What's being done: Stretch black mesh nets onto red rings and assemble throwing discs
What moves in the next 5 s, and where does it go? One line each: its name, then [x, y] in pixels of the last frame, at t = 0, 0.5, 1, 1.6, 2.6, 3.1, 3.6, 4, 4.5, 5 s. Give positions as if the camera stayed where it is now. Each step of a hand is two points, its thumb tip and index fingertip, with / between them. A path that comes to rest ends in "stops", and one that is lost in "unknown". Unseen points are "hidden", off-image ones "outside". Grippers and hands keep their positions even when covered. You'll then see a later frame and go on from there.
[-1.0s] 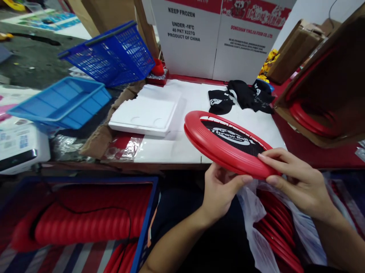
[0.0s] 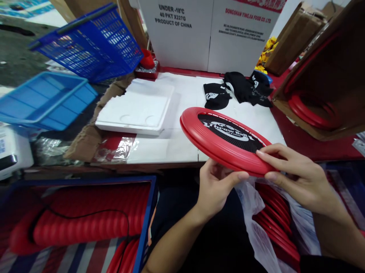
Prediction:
red ring with black Throw Ball net: [228, 144] [229, 144] [219, 142] [216, 148] [221, 148] [226, 103] [226, 99] [225, 102] [228, 106] [226, 95]
red ribbed cover ring: [229, 139] [231, 137] [219, 140] [217, 147] [223, 145] [231, 99] [231, 94] [232, 95] [238, 96] [233, 88]
left hand: [250, 173]/[236, 160] [241, 173]/[231, 162] [218, 164]/[217, 165] [208, 173]/[201, 169] [184, 159]/[179, 170] [170, 74]/[173, 105] [163, 14]/[177, 78] [194, 25]/[190, 78] [196, 33]/[194, 81] outside/[234, 47]
right hand: [265, 173]/[256, 152] [259, 176]/[249, 154] [232, 182]/[222, 170] [246, 170]/[244, 165] [276, 150]/[261, 149] [299, 90]/[276, 102] [305, 82]/[273, 101] [313, 62]/[277, 88] [294, 57]/[264, 90] [280, 15]/[258, 54]

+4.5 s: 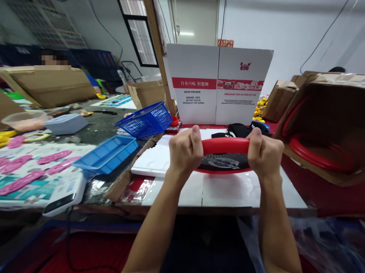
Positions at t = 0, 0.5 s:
red ring with black Throw Ball net: [225, 157] [225, 149]
red ribbed cover ring: [225, 155] [225, 147]
left hand: [198, 130]/[198, 148] [229, 109]/[222, 126]
right hand: [254, 133]/[246, 148] [244, 113]/[240, 126]

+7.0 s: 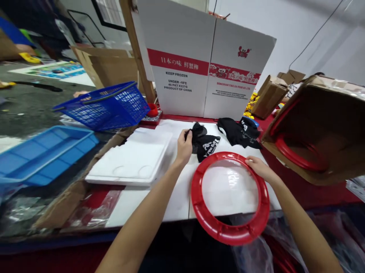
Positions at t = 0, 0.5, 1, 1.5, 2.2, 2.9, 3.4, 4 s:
red ring with pegs: [230, 197] [219, 188] stops
black Throw Ball mesh net: [205, 143] [215, 161] [219, 146] [231, 205] [214, 186] [214, 192] [214, 196] [212, 193]
left hand: [192, 132]/[194, 134] [209, 141]/[217, 146] [222, 150]/[229, 151] [224, 174]/[230, 167] [216, 164]/[219, 152] [200, 198]/[213, 174] [212, 184]/[210, 180] [216, 180]/[212, 175]
right hand: [246, 160]/[247, 164] [228, 153]/[222, 149] [242, 167]/[227, 156] [239, 180]/[233, 183] [243, 183]/[246, 192] [229, 170]/[231, 175] [230, 176]/[227, 176] [223, 174]/[223, 179]

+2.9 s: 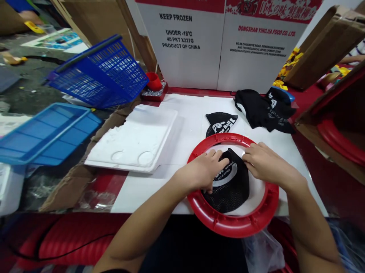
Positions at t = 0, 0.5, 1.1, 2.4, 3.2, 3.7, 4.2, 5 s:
black Throw Ball mesh net: [226, 180] [227, 183] [227, 182] [229, 176] [229, 172] [229, 171] [229, 171] [232, 167]
left hand: [209, 192]/[226, 165] [224, 176]/[221, 172] [228, 175]/[224, 169] [226, 145]/[230, 147] [224, 141]/[229, 140] [223, 141]/[228, 141] [220, 141]/[225, 139] [233, 194]/[234, 196]
right hand: [247, 162]/[248, 168] [247, 169]/[244, 168] [239, 167]/[238, 173] [239, 146]/[234, 148] [239, 142]/[231, 138] [241, 142]/[233, 140] [241, 143]/[233, 140] [242, 195]/[233, 192]

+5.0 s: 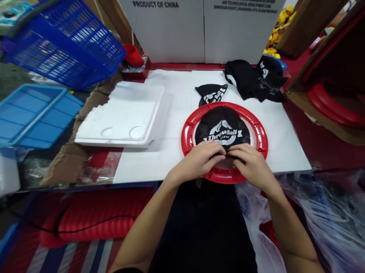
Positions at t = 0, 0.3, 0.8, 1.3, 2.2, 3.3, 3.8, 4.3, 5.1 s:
red ring with pegs: [224, 143] [224, 143] [226, 140] [225, 139] [213, 189] [211, 185] [211, 183] [210, 182] [221, 162]
black Throw Ball mesh net: [223, 133] [222, 133] [223, 137] [223, 137] [212, 170] [211, 172] [211, 169] [211, 165] [216, 152]
left hand: [225, 156]/[226, 158] [229, 161]/[230, 158] [225, 169]/[230, 173] [222, 173]/[227, 177] [210, 154]/[209, 149] [209, 151]/[209, 148] [211, 142]/[210, 143] [209, 138]/[212, 139] [195, 133]/[195, 132]
right hand: [234, 157]/[225, 155] [239, 158]/[228, 155] [241, 171]/[231, 172] [239, 173]/[232, 176] [215, 148]/[209, 146] [216, 146]/[210, 147] [215, 143]/[212, 143] [215, 134]/[214, 138] [233, 138]/[230, 135]

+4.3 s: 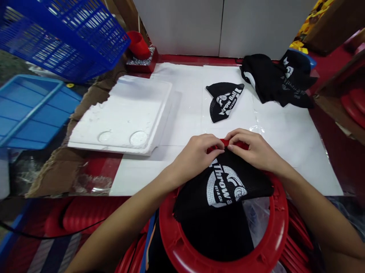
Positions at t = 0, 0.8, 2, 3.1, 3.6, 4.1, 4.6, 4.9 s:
red ring with pegs: [224, 209] [236, 181] [234, 196] [236, 199] [233, 200] [229, 200] [243, 189] [243, 189]
black Throw Ball mesh net: [224, 186] [231, 168] [234, 190] [236, 197] [234, 193] [231, 189] [244, 179] [244, 180]
left hand: [222, 150]/[226, 152] [206, 142]/[206, 141] [232, 140]/[229, 142] [239, 153]/[237, 151] [233, 139]/[234, 143] [232, 137]/[231, 141] [224, 153]/[222, 143] [221, 146]/[217, 145]
right hand: [230, 146]/[228, 151] [254, 155]/[249, 150] [235, 146]/[236, 147] [240, 150]/[235, 149] [238, 140]/[240, 145] [238, 138]/[241, 141] [255, 135]/[248, 137] [243, 144]/[235, 138]

